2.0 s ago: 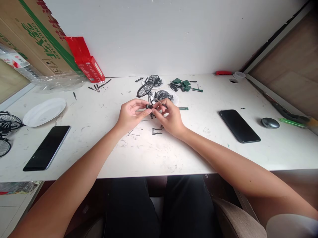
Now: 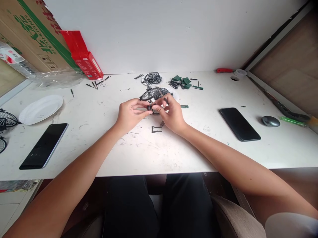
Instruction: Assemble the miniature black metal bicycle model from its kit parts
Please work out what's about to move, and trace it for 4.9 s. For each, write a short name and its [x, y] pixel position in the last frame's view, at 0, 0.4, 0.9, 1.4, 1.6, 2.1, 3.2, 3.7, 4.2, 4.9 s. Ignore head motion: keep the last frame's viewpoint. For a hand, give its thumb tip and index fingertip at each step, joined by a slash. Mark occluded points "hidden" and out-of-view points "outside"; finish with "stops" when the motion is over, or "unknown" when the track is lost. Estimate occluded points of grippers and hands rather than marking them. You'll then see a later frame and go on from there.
miniature black bicycle frame with front wheel: [151, 103] [151, 101] [151, 101] [152, 102] [152, 102] [151, 101] [145, 95] [142, 95] [139, 94] [143, 97]
left hand: [154, 113]/[148, 106] [152, 112]/[151, 104] [153, 112]/[153, 104] [155, 112]/[155, 102] [155, 112]/[155, 102] [154, 112]/[153, 102] [147, 102]/[144, 97] [144, 101]/[141, 97] [141, 101]/[138, 96] [143, 105]/[141, 99]
right hand: [153, 105]/[164, 107] [154, 104]/[166, 105] [155, 103]/[165, 105] [154, 104]/[164, 106] [154, 103]/[164, 106] [154, 103]/[165, 105] [150, 107]/[164, 109] [152, 106]/[166, 108] [153, 106]/[165, 108] [148, 110]/[153, 109]

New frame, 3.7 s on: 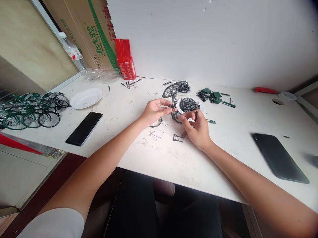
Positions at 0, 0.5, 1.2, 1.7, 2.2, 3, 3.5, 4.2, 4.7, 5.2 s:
miniature black bicycle frame with front wheel: [173, 103] [169, 101] [173, 105] [175, 107] [175, 107] [164, 98] [168, 99] [172, 103] [176, 110] [182, 112]
left hand: [175, 109]/[171, 105] [171, 109]/[167, 103] [172, 113]/[169, 106] [174, 114]/[173, 107] [175, 113]/[173, 108] [168, 103]/[164, 99] [170, 106]/[166, 100] [172, 108]/[170, 102] [175, 117]/[174, 109] [179, 118]/[177, 108]
right hand: [182, 116]/[194, 120] [182, 116]/[193, 120] [176, 119]/[181, 119] [177, 122]/[189, 124] [177, 123]/[191, 124] [178, 121]/[178, 121] [177, 121]/[180, 116] [183, 114]/[189, 112] [182, 117]/[189, 105] [184, 116]/[197, 99]

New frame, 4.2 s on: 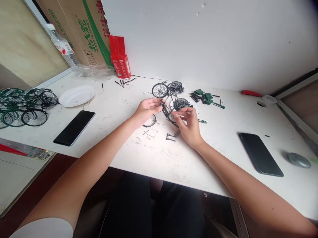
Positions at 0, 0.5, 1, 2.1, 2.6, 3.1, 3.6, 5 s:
miniature black bicycle frame with front wheel: [165, 102] [169, 110] [174, 112] [159, 100] [159, 100] [165, 106] [166, 107] [165, 109]
left hand: [165, 108]/[164, 102] [168, 116]/[168, 108] [172, 117]/[171, 108] [161, 107]/[162, 105] [162, 108]/[162, 106] [165, 113]/[168, 108] [169, 115]/[169, 110] [167, 116]/[168, 112]
right hand: [176, 114]/[181, 112] [174, 117]/[182, 105] [177, 116]/[189, 100] [171, 122]/[175, 126] [181, 112]/[178, 117] [186, 110]/[180, 117] [180, 113]/[176, 114] [176, 116]/[174, 116]

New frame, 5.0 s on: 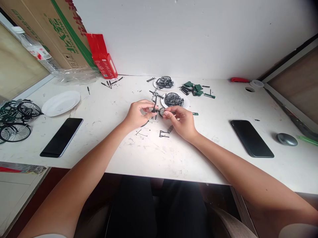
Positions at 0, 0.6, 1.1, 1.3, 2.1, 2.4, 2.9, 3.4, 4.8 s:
right hand: [165, 112]/[165, 112] [167, 109]/[166, 120] [165, 113]/[167, 115] [173, 107]/[167, 110] [165, 112]/[169, 106] [165, 113]/[169, 105] [167, 111]/[165, 111] [168, 110]/[170, 106] [165, 113]/[168, 109]

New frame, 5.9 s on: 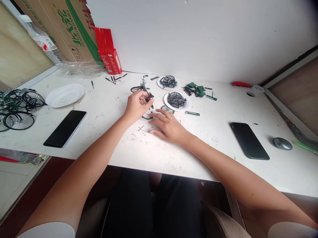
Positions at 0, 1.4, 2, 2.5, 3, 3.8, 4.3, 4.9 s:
miniature black bicycle frame with front wheel: [146, 94] [144, 94] [142, 91] [146, 94] [150, 96] [155, 101] [157, 105] [159, 106]
curved black miniature fender: [147, 118] [159, 116] stops
small silver chain piece: hidden hidden [175, 126] [173, 126] [173, 124] [165, 111] stops
left hand: [153, 101]/[149, 99] [151, 100]/[147, 98] [149, 98]/[145, 96] [154, 101]/[150, 99] [159, 105]/[153, 102] [160, 110]/[157, 106] [162, 113]/[158, 109] [164, 115]/[158, 111]
right hand: [151, 133]/[150, 126] [162, 120]/[158, 119] [172, 123]/[173, 122] [169, 127]/[171, 128] [169, 125]/[171, 126] [170, 113]/[167, 113] [169, 113]/[166, 113] [168, 114]/[165, 115]

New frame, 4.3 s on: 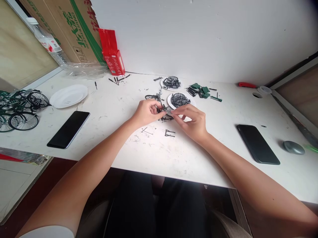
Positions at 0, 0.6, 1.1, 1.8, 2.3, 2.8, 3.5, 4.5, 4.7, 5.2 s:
miniature black bicycle frame with front wheel: [161, 106] [162, 108] [162, 108] [161, 107] [162, 108] [162, 107] [156, 101] stops
curved black miniature fender: [165, 119] [165, 119] [165, 119] [165, 119] [165, 119] [165, 119] [173, 119] [176, 109] [173, 113] [170, 117]
left hand: [166, 114]/[161, 110] [168, 116]/[161, 113] [168, 114]/[164, 111] [166, 112]/[162, 109] [169, 115]/[163, 112] [167, 112]/[163, 111] [164, 106]/[159, 105] stops
right hand: [173, 114]/[170, 114] [172, 116]/[169, 116] [174, 114]/[170, 114] [174, 114]/[171, 114] [173, 116]/[170, 116] [171, 116]/[171, 106] [169, 120]/[168, 117] [179, 111]/[169, 103] [177, 114]/[167, 105] [176, 114]/[166, 111]

